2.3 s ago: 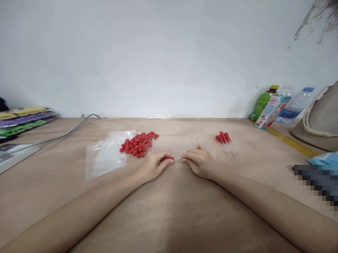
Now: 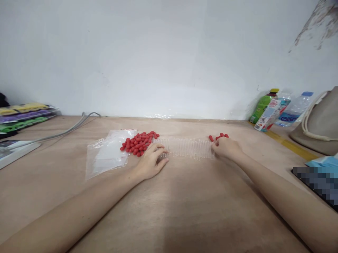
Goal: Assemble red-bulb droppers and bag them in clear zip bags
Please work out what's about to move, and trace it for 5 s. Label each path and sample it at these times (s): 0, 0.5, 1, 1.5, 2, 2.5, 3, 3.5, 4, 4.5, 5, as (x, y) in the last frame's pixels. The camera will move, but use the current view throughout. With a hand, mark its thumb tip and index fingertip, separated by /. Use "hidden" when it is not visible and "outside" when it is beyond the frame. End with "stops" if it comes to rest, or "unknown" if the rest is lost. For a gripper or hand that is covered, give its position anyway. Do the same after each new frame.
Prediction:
red rubber bulb: hidden hidden hidden (154, 123) (170, 150) (172, 150) (172, 154) (173, 158) stops
clear dropper tube: hidden (208, 141) (183, 151) (184, 151) (183, 151) (183, 152) (182, 155) (183, 159) stops
left hand: (167, 159)/(169, 154) (165, 153)/(164, 149) (152, 133)/(151, 129) (155, 125)/(157, 121) (171, 153)/(167, 152) (173, 154)/(174, 150) (174, 156)/(175, 158) (175, 160)/(176, 162) (175, 160)/(176, 159) (175, 159)/(175, 159) (175, 161)/(177, 161)

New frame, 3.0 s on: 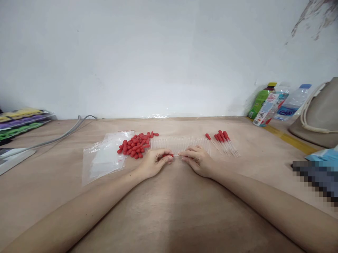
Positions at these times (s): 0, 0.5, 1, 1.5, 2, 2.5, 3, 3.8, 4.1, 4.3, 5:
red rubber bulb: (169, 155) (170, 160) (170, 158) (168, 158) (169, 161) (182, 138) (213, 136) stops
clear dropper tube: (180, 155) (181, 160) (180, 159) (180, 158) (179, 161) (192, 143) (218, 143) hidden hidden hidden (220, 146)
clear dropper tube: hidden hidden hidden hidden hidden hidden hidden (206, 146) (192, 141) (183, 150) (181, 152)
left hand: (172, 157)/(174, 158) (173, 161)/(175, 163) (173, 161)/(175, 159) (173, 160)/(173, 159) (174, 162)/(176, 162) (169, 159)/(170, 145) (169, 159)/(171, 154) (168, 159)/(166, 159) (167, 154)/(164, 160) (159, 146)/(162, 146) (159, 132)/(159, 131)
right hand: (184, 158)/(178, 156) (184, 160)/(178, 159) (184, 160)/(179, 159) (184, 158)/(182, 161) (181, 159)/(185, 165) (195, 144)/(196, 148) (216, 138)/(219, 144) (209, 143)/(207, 146) (195, 144)/(199, 146) (187, 152)/(190, 155) (185, 154)/(189, 156)

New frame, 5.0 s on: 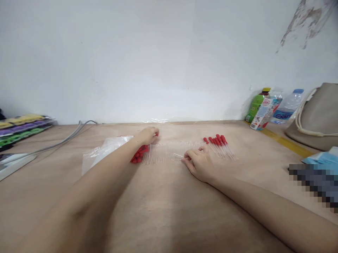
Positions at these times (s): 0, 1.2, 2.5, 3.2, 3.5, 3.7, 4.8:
red rubber bulb: (156, 134) (166, 158) (167, 164) (167, 165) (178, 149) (207, 136) (208, 141)
clear dropper tube: (180, 156) (177, 159) (179, 164) (177, 165) (188, 153) (215, 142) hidden
left hand: (159, 136)/(158, 136) (169, 160)/(167, 155) (171, 166)/(172, 165) (172, 167)/(173, 166) (168, 165)/(169, 151) (168, 165)/(171, 154) (157, 139)/(156, 142)
right hand: (184, 158)/(187, 160) (182, 162)/(178, 160) (183, 164)/(182, 166) (180, 164)/(184, 170) (191, 153)/(193, 157) (212, 141)/(215, 147) (208, 148)/(207, 149)

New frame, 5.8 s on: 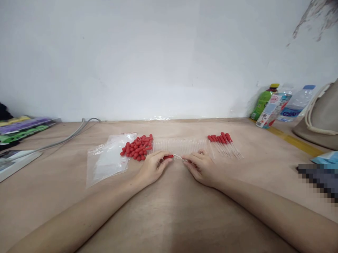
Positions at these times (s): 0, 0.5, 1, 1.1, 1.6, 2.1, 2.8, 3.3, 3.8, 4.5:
red rubber bulb: (169, 157) (171, 162) (171, 165) (171, 165) (172, 166) (214, 134) hidden hidden hidden hidden
clear dropper tube: (181, 158) (181, 163) (181, 165) (181, 165) (181, 166) (220, 141) hidden hidden hidden hidden
red rubber bulb: hidden hidden hidden hidden hidden hidden hidden hidden (158, 144) (168, 158)
clear dropper tube: hidden hidden hidden hidden hidden hidden (208, 148) (192, 150) (189, 150) (181, 160)
left hand: (171, 159)/(173, 156) (173, 163)/(176, 163) (175, 167)/(176, 167) (175, 167)/(177, 167) (176, 168)/(178, 167) (172, 167)/(175, 156) (173, 167)/(175, 163) (153, 146)/(150, 146) (159, 146)/(158, 145) (174, 162)/(170, 159)
right hand: (187, 163)/(181, 159) (188, 164)/(183, 165) (186, 164)/(183, 166) (185, 164)/(184, 167) (185, 166)/(185, 170) (217, 140)/(223, 147) (212, 146)/(213, 149) (196, 150)/(199, 153) (194, 153)/(191, 151) (187, 163)/(184, 162)

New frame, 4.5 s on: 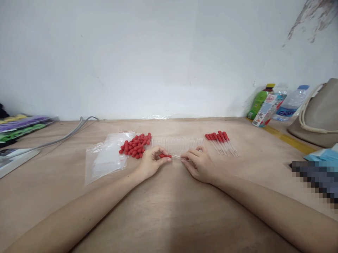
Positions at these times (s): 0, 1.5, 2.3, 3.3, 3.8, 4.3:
red rubber bulb: (166, 156) (169, 162) (170, 165) (213, 134) hidden hidden
clear dropper tube: (178, 157) (180, 161) (179, 165) (219, 140) hidden hidden
clear dropper tube: hidden hidden hidden hidden (205, 145) (191, 145)
left hand: (172, 159)/(167, 157) (174, 165)/(176, 166) (176, 168)/(179, 165) (169, 164)/(170, 151) (168, 161)/(168, 151) (142, 144)/(140, 148)
right hand: (184, 160)/(181, 160) (186, 160)/(181, 162) (180, 164)/(179, 169) (211, 137)/(217, 143) (208, 145)/(209, 149) (195, 146)/(196, 148)

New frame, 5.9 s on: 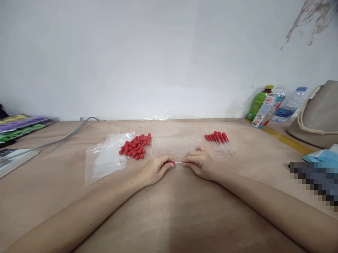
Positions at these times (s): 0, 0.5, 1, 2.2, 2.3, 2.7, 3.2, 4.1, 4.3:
red rubber bulb: hidden hidden hidden hidden hidden hidden (143, 136) (165, 154) (165, 155)
clear dropper tube: hidden hidden hidden (201, 148) (201, 148) (200, 145) (182, 149) (179, 155) (178, 157)
left hand: (173, 163)/(175, 166) (175, 165)/(176, 166) (176, 167)/(178, 167) (171, 164)/(172, 165) (171, 164)/(169, 167) (166, 157)/(165, 155) (144, 137)/(145, 138) (168, 156)/(165, 153) (169, 158)/(167, 157)
right hand: (185, 162)/(183, 165) (184, 163)/(183, 166) (180, 165)/(182, 171) (204, 143)/(207, 147) (201, 144)/(206, 150) (203, 145)/(206, 153) (187, 152)/(189, 154) (186, 158)/(184, 158) (185, 159)/(184, 160)

